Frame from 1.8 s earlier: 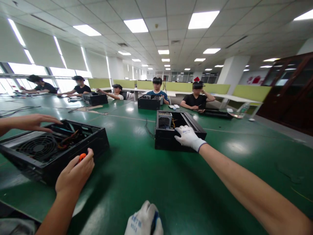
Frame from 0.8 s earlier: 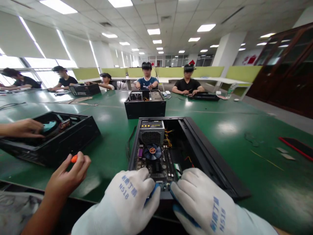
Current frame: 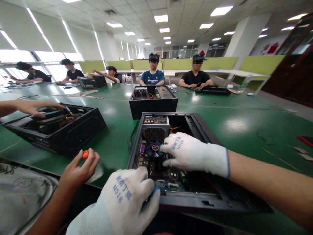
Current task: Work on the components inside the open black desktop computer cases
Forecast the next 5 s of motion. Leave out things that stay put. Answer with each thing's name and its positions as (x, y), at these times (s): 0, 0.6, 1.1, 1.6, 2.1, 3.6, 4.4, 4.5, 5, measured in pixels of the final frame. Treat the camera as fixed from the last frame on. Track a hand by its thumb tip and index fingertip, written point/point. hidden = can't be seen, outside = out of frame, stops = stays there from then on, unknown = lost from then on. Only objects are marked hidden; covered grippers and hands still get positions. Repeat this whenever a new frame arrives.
black CPU cooler fan with orange sticker: (155, 149) (155, 148) (179, 143) (178, 140) (179, 143) (187, 142) (185, 142) stops
left hand: (88, 160)/(103, 158) (114, 170)/(121, 169) (155, 188)/(148, 196) (155, 188)/(148, 198) (154, 187)/(147, 198) (159, 155)/(162, 147) (159, 154)/(161, 148) (159, 154)/(161, 148) (157, 152)/(161, 147)
right hand: (165, 165)/(165, 155) (166, 159)/(163, 155) (185, 151)/(185, 150) (182, 144)/(183, 143) (178, 144)/(177, 143) (190, 145)/(190, 143) stops

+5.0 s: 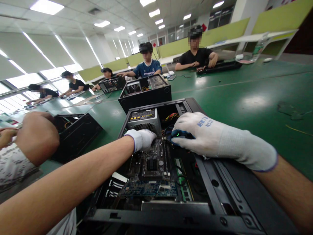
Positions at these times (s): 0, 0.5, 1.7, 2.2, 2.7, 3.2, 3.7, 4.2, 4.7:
black computer case with yellow-labelled power supply: (170, 163) (170, 163) (170, 163) (170, 163) (170, 163) (170, 163) (148, 156) (88, 152) (53, 136)
left hand: (149, 151)/(154, 144) (145, 148)/(152, 142) (151, 152)/(153, 145) (152, 153)/(154, 145) (151, 157)/(153, 145) (162, 145)/(157, 138) (100, 176)/(108, 169) (89, 190)/(95, 186) (33, 173)/(51, 160)
right hand: (173, 141)/(178, 139) (173, 142)/(177, 139) (172, 141)/(177, 138) (172, 141)/(178, 139) (173, 140)/(177, 138) (192, 128)/(195, 110) (190, 132)/(183, 117) unknown

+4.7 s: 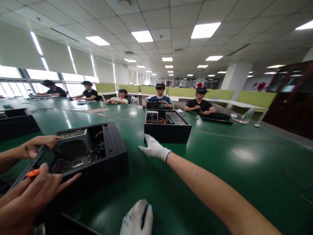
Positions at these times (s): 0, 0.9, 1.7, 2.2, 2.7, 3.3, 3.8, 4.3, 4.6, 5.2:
large black computer case with colourful motherboard: (167, 126) (171, 132) (209, 192) (214, 206) (219, 222) stops
black CPU cooler fan with white sticker: hidden hidden (179, 182) (179, 182) (179, 182) (180, 183) (195, 168) (193, 157) stops
left hand: (58, 188)/(80, 176) (109, 145)/(116, 159) (159, 219)/(150, 220) unknown
right hand: (138, 147)/(145, 135) (167, 135)/(171, 133) outside unknown

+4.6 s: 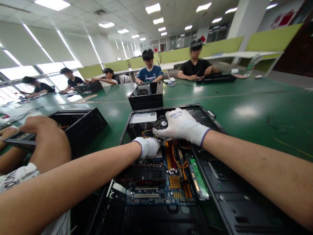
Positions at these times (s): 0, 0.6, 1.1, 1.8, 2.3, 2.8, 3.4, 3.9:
black CPU cooler fan with white sticker: (163, 125) (164, 125) (164, 125) (165, 126) (164, 127) (164, 127) (164, 127) (158, 148)
left hand: (156, 156)/(162, 146) (153, 155)/(159, 145) (155, 156)/(164, 144) (157, 157)/(163, 143) (156, 158)/(164, 143) (156, 157)/(165, 140) (156, 159)/(161, 143) (150, 156)/(146, 157)
right hand: (155, 131)/(168, 123) (156, 132)/(169, 124) (155, 132)/(169, 124) (155, 133)/(168, 124) (155, 134)/(168, 125) (155, 135)/(168, 125) (156, 135)/(168, 125) (157, 155)/(166, 143)

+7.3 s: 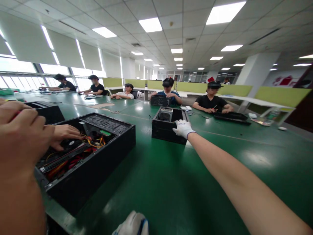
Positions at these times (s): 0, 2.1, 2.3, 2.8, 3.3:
black computer case with red graphics card: (169, 125) outside outside stops
black CPU cooler fan with red sticker: hidden (215, 226) (215, 226) (201, 211) (241, 201)
left hand: (94, 146)/(98, 150) outside outside outside outside

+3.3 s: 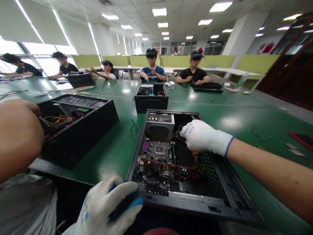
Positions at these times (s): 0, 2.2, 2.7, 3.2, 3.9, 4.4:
black CPU cooler fan with red sticker: (184, 134) (190, 130) stops
right hand: (189, 141)/(188, 141) (184, 129)/(186, 129) stops

